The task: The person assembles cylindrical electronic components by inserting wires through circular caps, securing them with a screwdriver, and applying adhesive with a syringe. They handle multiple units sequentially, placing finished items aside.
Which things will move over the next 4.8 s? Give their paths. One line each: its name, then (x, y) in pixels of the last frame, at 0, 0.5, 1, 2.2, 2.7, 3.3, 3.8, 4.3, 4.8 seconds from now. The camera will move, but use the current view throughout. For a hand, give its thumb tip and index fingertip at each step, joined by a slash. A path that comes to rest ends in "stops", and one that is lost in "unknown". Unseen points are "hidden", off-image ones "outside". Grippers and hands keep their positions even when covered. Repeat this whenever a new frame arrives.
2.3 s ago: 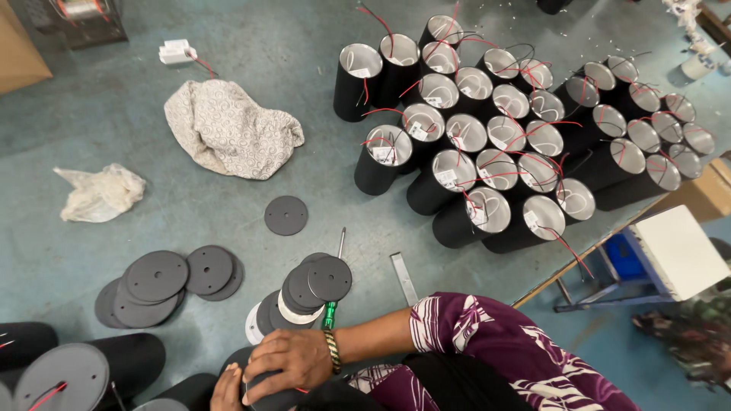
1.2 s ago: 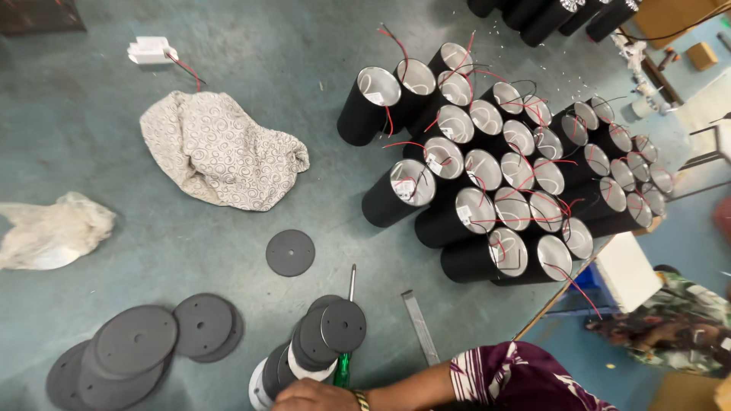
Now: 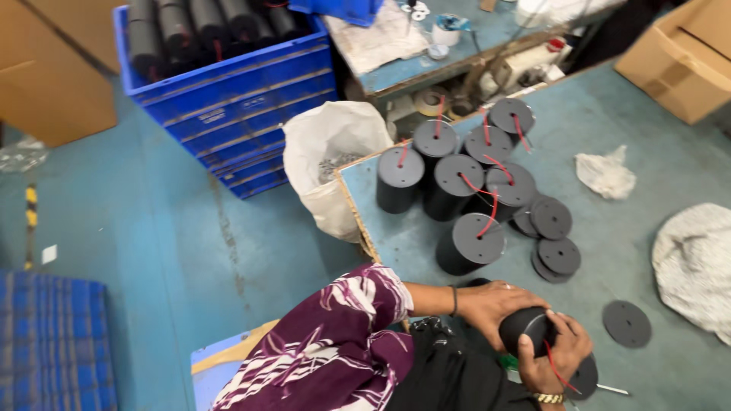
black cylinder with grey cap and wires: (516, 324) (512, 323) (489, 340) (504, 332) (489, 329) (481, 345) (484, 339) (484, 330) (482, 328)
left hand: (503, 351)/(546, 306) (505, 354)/(542, 304) (469, 367)/(514, 316) (489, 354)/(538, 318) (481, 364)/(520, 319) (488, 390)/(518, 350) (455, 360)/(523, 346) (465, 360)/(520, 326) (456, 349)/(519, 332)
right hand: (520, 334)/(551, 314) (520, 330)/(551, 312) (490, 355)/(515, 328) (498, 350)/(522, 330) (493, 355)/(522, 335) (520, 367)/(537, 366) (462, 378)/(484, 353) (473, 358)/(491, 338) (460, 359)/(477, 338)

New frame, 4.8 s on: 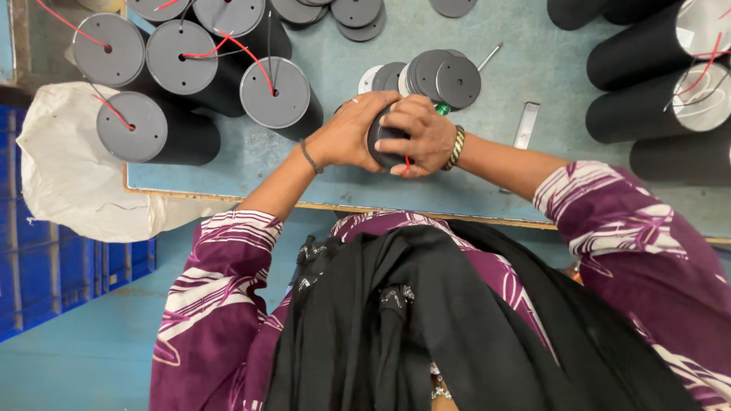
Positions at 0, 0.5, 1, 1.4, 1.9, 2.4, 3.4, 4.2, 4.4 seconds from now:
black cylinder with grey cap and wires: (377, 134) (375, 133) (362, 141) (369, 141) (380, 106) (383, 100) (381, 100) (366, 104) (356, 112)
flat metal strip: (522, 137) (522, 137) (522, 137) (522, 142) (470, 86) (437, 44) (385, 88) (374, 110) (373, 130)
left hand: (381, 169)/(399, 101) (396, 166)/(392, 102) (377, 169)/(339, 113) (382, 167)/(345, 112) (379, 147)/(378, 64) (385, 139)/(392, 55) (387, 132)/(396, 53) (370, 140)/(376, 64) (360, 149)/(365, 76)
right hand: (391, 171)/(382, 145) (388, 161)/(385, 136) (449, 96)/(468, 92) (503, 138)/(550, 123) (471, 54)/(457, 37) (432, 24)/outside (380, 48)/(368, 54) (372, 103)/(368, 87) (361, 123)/(356, 104)

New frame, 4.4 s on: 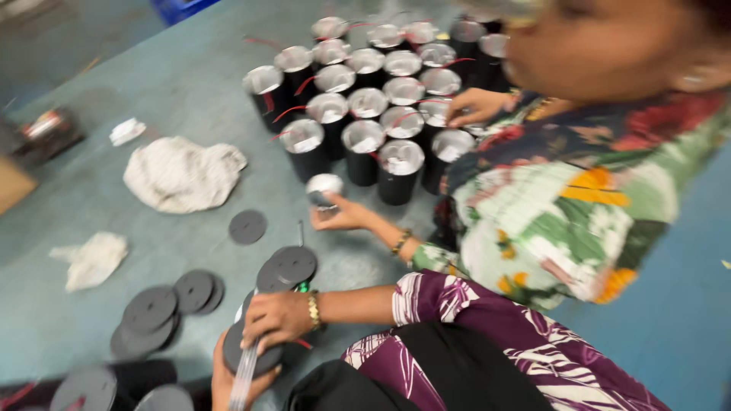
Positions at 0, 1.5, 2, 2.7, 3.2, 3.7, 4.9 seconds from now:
black cylinder with grey cap and wires: (254, 348) (288, 348) (283, 347) (291, 361) (275, 354) (270, 370) outside
flat metal strip: (246, 368) (301, 352) (291, 371) (329, 336) (281, 350) (266, 381) (214, 358)
left hand: (280, 368)/(239, 320) (306, 355)/(266, 325) (297, 367)/(266, 320) (329, 356)/(292, 329) (303, 366)/(262, 328) (305, 381)/(252, 341) (258, 402)/(174, 406)
right hand: (260, 353)/(244, 347) (289, 316)/(289, 288) (301, 354)/(291, 333) (316, 310)/(315, 273) (311, 343)/(296, 324) (299, 360)/(286, 334) (238, 321)/(244, 325)

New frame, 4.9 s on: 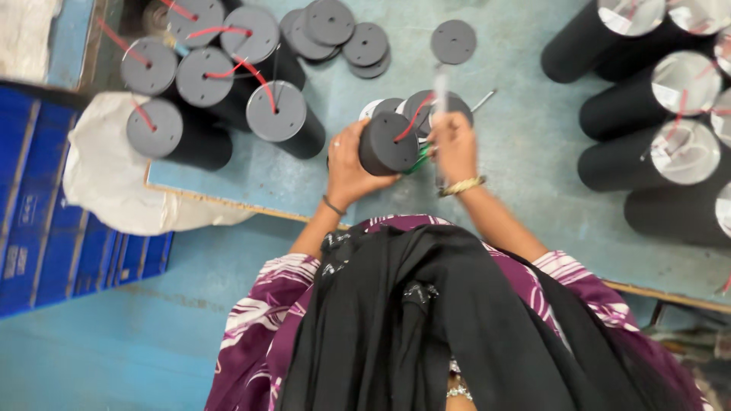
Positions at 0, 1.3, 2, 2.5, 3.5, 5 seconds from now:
black cylinder with grey cap and wires: (383, 146) (231, 142) stops
flat metal strip: (440, 123) (528, 162) (510, 169) stops
black cylinder housing with wires: (651, 156) (651, 156) (647, 161) (457, 183) (450, 190) (460, 196)
grey round cap with holes: (455, 115) (455, 115) (455, 115) (455, 115) (455, 115) (471, 174)
left hand: (394, 174)/(364, 119) (341, 182)/(322, 165) (389, 172)/(388, 157) (436, 208)/(456, 168) (445, 192)/(457, 181) (467, 177)/(471, 187)
right hand: (440, 115)/(435, 122) (524, 178)/(547, 152) (622, 164)/(642, 170) (451, 214)/(457, 205) (470, 114)/(478, 84) (521, 172)/(486, 142)

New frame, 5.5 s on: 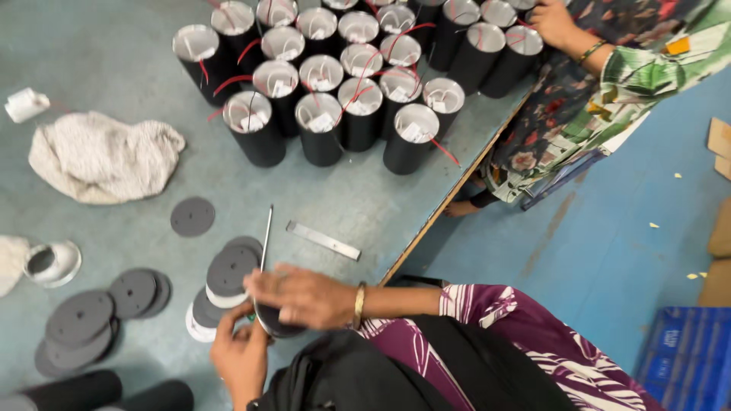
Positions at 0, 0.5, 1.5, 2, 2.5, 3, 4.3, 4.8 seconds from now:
black cylinder housing with wires: (282, 317) (279, 333) (293, 277) (304, 276) (299, 275) (300, 277) (297, 278) (296, 292)
grey round cap with holes: (276, 313) (277, 325) (297, 269) (310, 266) (304, 264) (313, 263) (309, 264) (324, 267)
left hand: (264, 316)/(255, 306) (283, 329)/(253, 299) (314, 285)/(280, 245) (320, 290)/(291, 243) (312, 288)/(288, 242) (317, 288)/(294, 237) (319, 284)/(289, 242) (333, 307)/(286, 275)
right hand: (284, 315)/(254, 293) (280, 347)/(254, 329) (302, 292)/(277, 266) (324, 292)/(292, 266) (307, 289)/(286, 266) (325, 292)/(302, 274) (305, 283)/(293, 259) (315, 289)/(302, 269)

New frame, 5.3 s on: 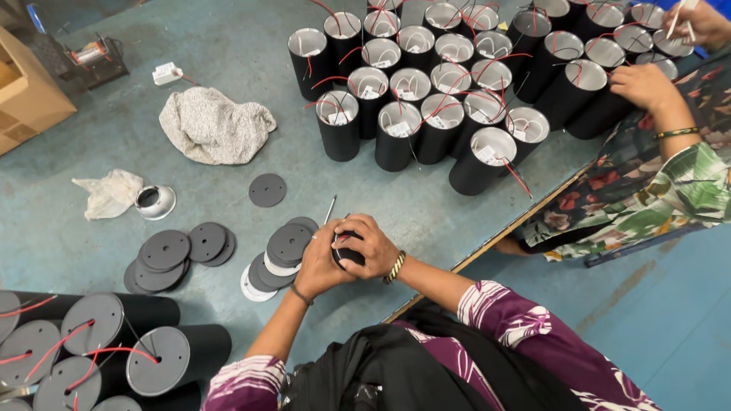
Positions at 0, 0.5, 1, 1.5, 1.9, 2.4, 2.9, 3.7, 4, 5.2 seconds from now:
black cylinder housing with wires: (346, 251) (353, 258) (343, 247) (340, 264) (355, 283) (351, 278) (360, 279) (347, 279) (359, 283) (344, 280)
grey round cap with holes: (351, 249) (357, 257) (346, 245) (351, 256) (360, 281) (370, 271) (380, 280) (352, 280) (363, 282) (344, 276)
left hand: (356, 271)/(344, 223) (357, 279)/(352, 225) (354, 269)/(339, 220) (370, 286)/(330, 248) (363, 306)/(354, 246) (383, 290)/(357, 247) (389, 308)/(381, 251) (352, 307)/(357, 248) (366, 305)/(359, 250) (362, 304)/(321, 257)
right hand: (343, 265)/(338, 246) (356, 279)/(343, 257) (339, 257)/(334, 234) (344, 267)/(338, 245) (362, 303)/(346, 282) (365, 281)/(359, 261) (379, 298)/(371, 275) (359, 307)/(344, 293) (366, 303)/(355, 285) (381, 237)/(387, 222)

